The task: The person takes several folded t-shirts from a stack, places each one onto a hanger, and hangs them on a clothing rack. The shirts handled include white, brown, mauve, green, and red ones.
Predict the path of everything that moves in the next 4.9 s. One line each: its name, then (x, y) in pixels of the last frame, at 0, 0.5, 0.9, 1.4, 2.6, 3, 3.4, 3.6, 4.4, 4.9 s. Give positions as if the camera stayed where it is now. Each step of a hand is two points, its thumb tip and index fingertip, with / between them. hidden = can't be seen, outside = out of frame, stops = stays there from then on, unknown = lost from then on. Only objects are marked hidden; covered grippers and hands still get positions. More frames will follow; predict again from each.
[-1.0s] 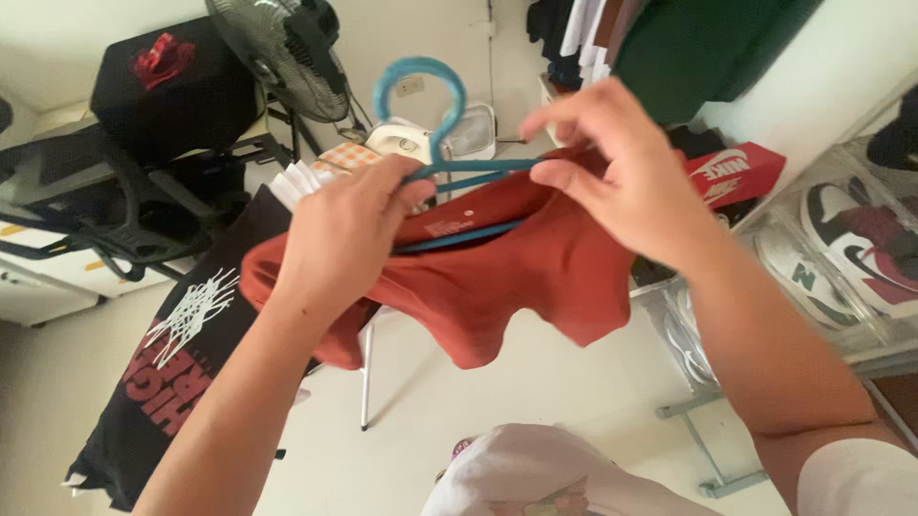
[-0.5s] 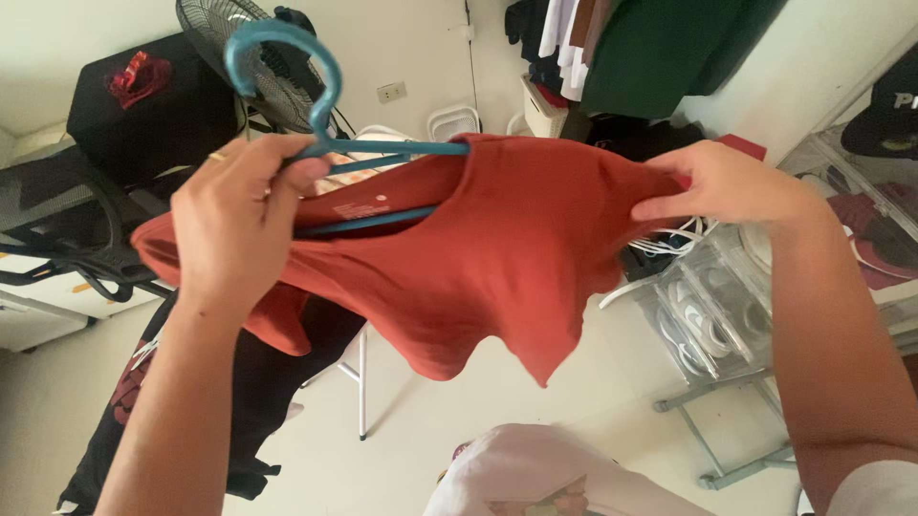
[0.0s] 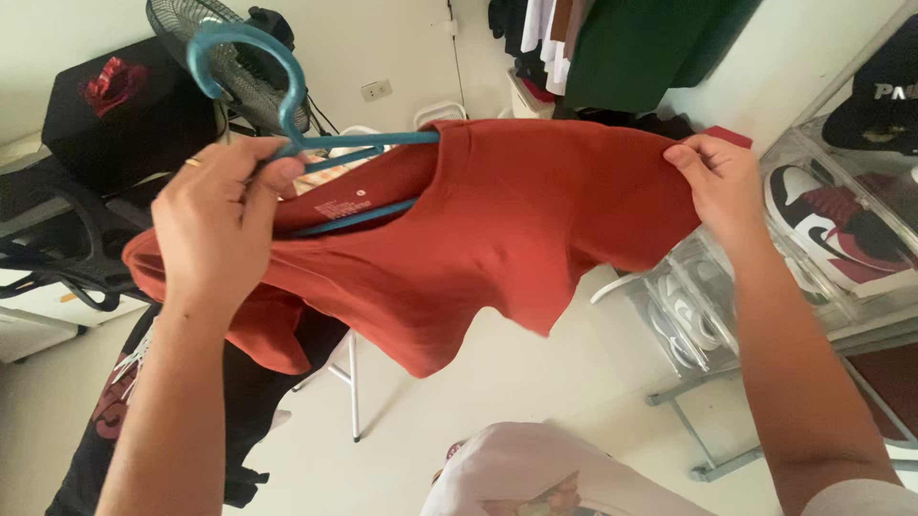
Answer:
red t-shirt: (452, 236) (514, 274) (569, 265) (611, 173) outside outside outside outside outside outside
blue plastic hanger: (301, 145) (488, 177) (541, 142) (634, 28) outside outside outside outside stops
left hand: (292, 161)/(289, 157) (466, 189)/(461, 175) (525, 158)/(526, 143) (582, 82)/(601, 28) outside outside outside outside (668, 112)/(674, 119) (712, 106)/(728, 99)
right hand: (670, 151)/(670, 159) (610, 170)/(596, 157) (560, 180)/(562, 203) (658, 95)/(630, 122) outside outside outside outside (628, 163)/(637, 167) outside

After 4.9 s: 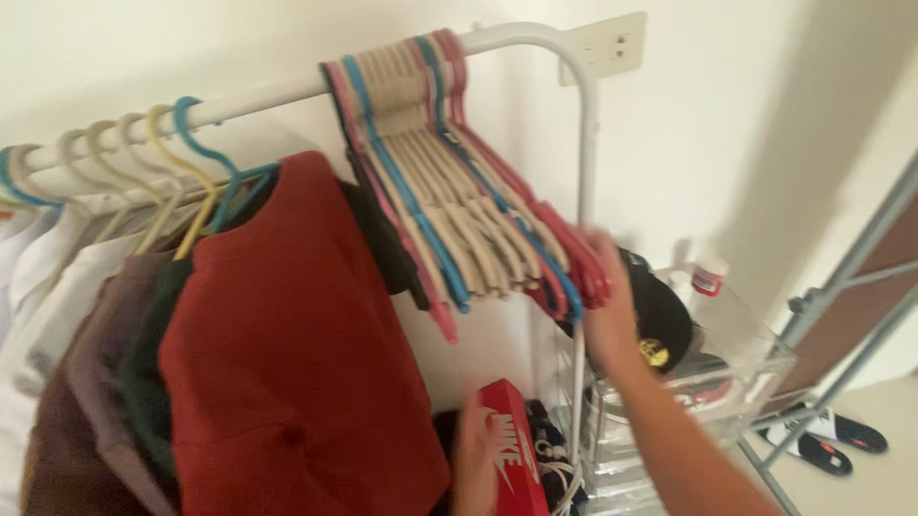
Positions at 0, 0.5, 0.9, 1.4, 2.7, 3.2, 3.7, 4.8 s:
dark pink plastic hanger: (534, 208) (570, 196) (697, 162) (711, 238) outside outside outside outside
left hand: (493, 409)/(468, 373) (533, 360)/(482, 321) (604, 408)/(547, 383) (651, 464)/(595, 440) outside unknown
right hand: (572, 261)/(567, 242) (535, 169)/(521, 195) (627, 123)/(609, 170) (691, 254)/(655, 267) outside outside outside outside

